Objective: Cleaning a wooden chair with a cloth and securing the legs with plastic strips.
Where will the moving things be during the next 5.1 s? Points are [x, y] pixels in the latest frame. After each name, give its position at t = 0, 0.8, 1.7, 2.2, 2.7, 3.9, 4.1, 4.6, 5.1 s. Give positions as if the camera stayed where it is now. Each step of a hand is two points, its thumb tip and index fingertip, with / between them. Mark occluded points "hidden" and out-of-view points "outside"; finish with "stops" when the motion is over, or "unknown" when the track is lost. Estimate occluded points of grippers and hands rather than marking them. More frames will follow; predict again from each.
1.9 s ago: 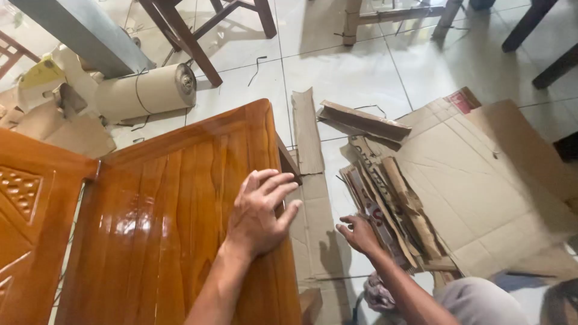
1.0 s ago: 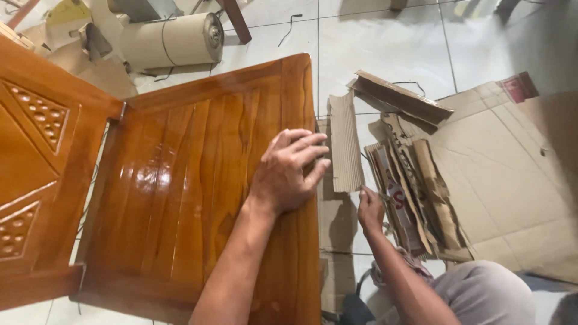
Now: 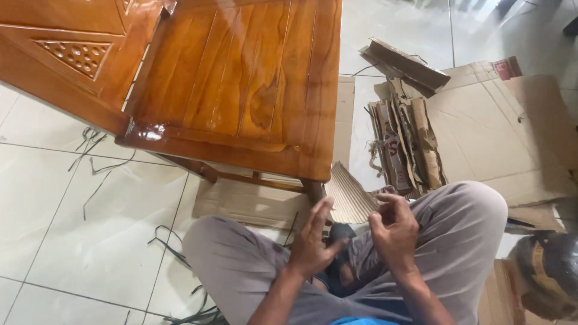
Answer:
corrugated cardboard piece: [348, 196] [317, 190] hidden hidden [328, 183] [309, 184] [312, 183] [317, 186] [332, 187]
left hand: [350, 240]/[330, 200] [312, 192]/[307, 184] [334, 195]/[311, 172] [329, 176]/[314, 161] [343, 176]/[326, 169] [332, 186]/[307, 182] [326, 185]/[305, 172] [329, 189]/[301, 173] [332, 204]/[302, 208]
right hand: [375, 214]/[378, 197] [325, 192]/[331, 158] [311, 198]/[320, 188] [317, 186]/[322, 171] [318, 184]/[320, 160] [318, 187]/[319, 180] [320, 188]/[319, 172] [322, 191]/[330, 170] [357, 184]/[363, 165]

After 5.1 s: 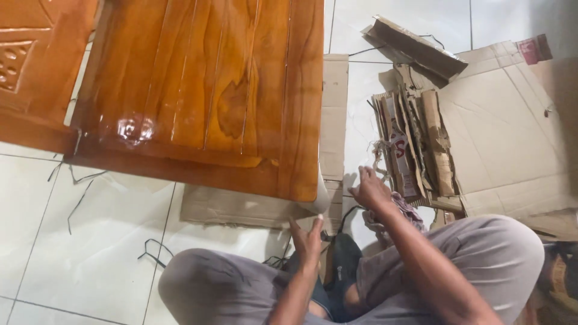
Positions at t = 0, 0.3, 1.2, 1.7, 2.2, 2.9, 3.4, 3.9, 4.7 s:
crumpled pink patterned cloth: [404, 217] [404, 217] [404, 217] [404, 217] [404, 217] [404, 217] [401, 221] [400, 226] [363, 235]
left hand: [320, 214]/[290, 216] [353, 233]/[341, 229] [411, 282]/[406, 282] [426, 273]/[423, 271] [393, 255]/[395, 242] [386, 250]/[386, 244] [354, 239]/[353, 233] [328, 242]/[328, 236] [249, 258]/[251, 250]
right hand: [351, 189]/[359, 168] [392, 163]/[379, 138] [432, 230]/[431, 232] [420, 245]/[412, 276] [467, 247]/[472, 250] [454, 256]/[457, 256] [391, 236]/[380, 211] [375, 225]/[371, 220] [289, 251]/[285, 248]

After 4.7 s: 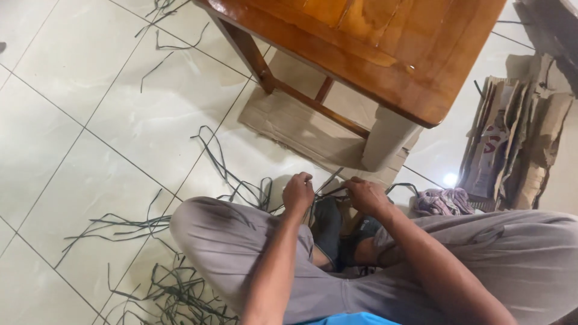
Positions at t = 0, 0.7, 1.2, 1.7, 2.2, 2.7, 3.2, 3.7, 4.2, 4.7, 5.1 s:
black plastic strip: [331, 179] [325, 172] [321, 152] [320, 171] [300, 160] [294, 162] [294, 155] [289, 152] [298, 149] [285, 167] [289, 174]
left hand: [308, 183]/[311, 178] [321, 187]/[325, 184] [328, 160]/[324, 154] [330, 185]/[326, 179] [289, 195]/[284, 188] [254, 211]/[253, 204] [243, 215]/[240, 212] [227, 221]/[224, 221] [207, 232]/[200, 226] [178, 322]/outside [194, 316]/outside
right hand: [350, 192]/[346, 188] [352, 191]/[348, 186] [328, 182]/[324, 165] [330, 200]/[332, 198] [296, 184]/[299, 178] [258, 203]/[258, 199] [257, 214]/[257, 207] [249, 219]/[250, 215] [260, 224]/[255, 219] [234, 240]/[232, 238] [248, 238]/[246, 236]

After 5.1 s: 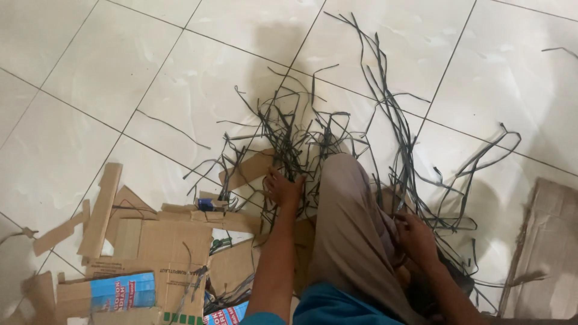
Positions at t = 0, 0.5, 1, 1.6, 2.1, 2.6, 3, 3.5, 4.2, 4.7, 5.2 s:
black plastic strip: [517, 282] [516, 278] [531, 285] outside [575, 302] [573, 298] [570, 296] [571, 303] [573, 308] [566, 299] [568, 302]
bunch of black plastic strips: [285, 149] [280, 147] [300, 146] [486, 201] [505, 242] [499, 226] [498, 224] [494, 229] [504, 247] [531, 253] [502, 231]
left hand: [304, 175]/[270, 167] [276, 167]/[278, 171] [309, 162]/[318, 166] [469, 229]/[470, 222] [482, 260]/[476, 247] [480, 236]/[473, 220] [464, 220]/[462, 211] [458, 213]/[456, 206] [475, 276]/[473, 278] [498, 281]/[522, 264] [460, 269]/[486, 261]
right hand: [398, 222]/[397, 217] [400, 226]/[395, 219] [407, 212]/[406, 207] [469, 206]/[460, 210] [512, 255]/[516, 255] [520, 288]/[513, 283] [541, 306]/[533, 299] [514, 286]/[507, 280] [507, 274]/[497, 271] [524, 302]/[518, 302] [549, 321]/[537, 319]

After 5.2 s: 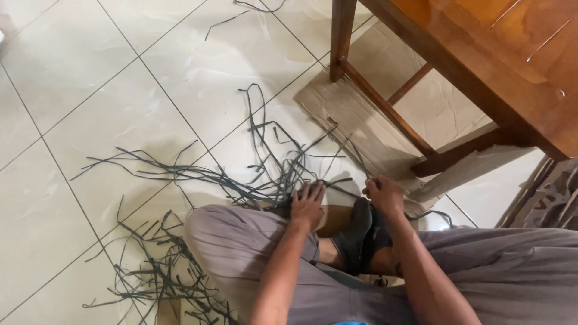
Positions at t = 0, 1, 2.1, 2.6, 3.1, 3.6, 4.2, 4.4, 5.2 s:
corrugated cardboard piece: [470, 170] [470, 170] [481, 175] [497, 153] [492, 145] [513, 158] hidden hidden hidden
black plastic strip: [361, 162] [368, 158] [476, 171] [481, 139] [484, 146] [506, 161] [576, 133] [510, 163] hidden
bunch of black plastic strips: [298, 172] [284, 164] hidden hidden hidden hidden hidden hidden hidden
left hand: [320, 209]/[324, 187] [369, 174]/[364, 168] [473, 168]/[462, 163] [482, 148]/[476, 133] [523, 163]/[502, 123] [516, 159]/[507, 132] [509, 160]/[501, 131] [496, 162]/[495, 136] [466, 130]/[465, 127]
right hand: [368, 183]/[367, 186] [366, 186]/[364, 185] [477, 189]/[496, 164] [490, 161]/[517, 154] [481, 167]/[498, 154] [487, 167]/[515, 156] outside [550, 137]/[544, 137] [494, 138]/[531, 121]

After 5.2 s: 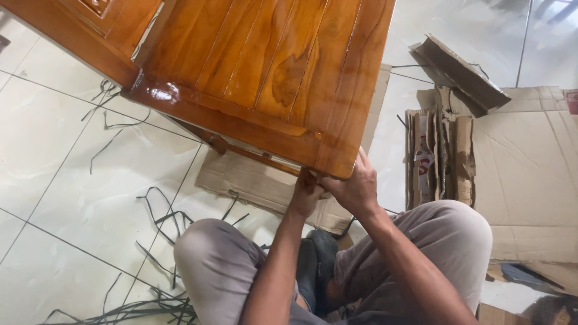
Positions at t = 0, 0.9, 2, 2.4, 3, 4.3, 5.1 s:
black plastic strip: hidden [319, 177] [312, 184] [314, 187] [330, 191] [329, 195] [322, 186]
left hand: [309, 172]/[308, 169] [305, 170]/[305, 171] [308, 183]/[308, 180] [316, 194]/[318, 190] [324, 191]/[324, 188] [335, 189]/[335, 193] [334, 190]/[333, 190]
right hand: [323, 175]/[335, 154] [319, 174]/[337, 159] [317, 174]/[342, 166] [314, 174]/[344, 164] [342, 186]/[339, 188] [327, 208]/[329, 214] [326, 185]/[328, 185]

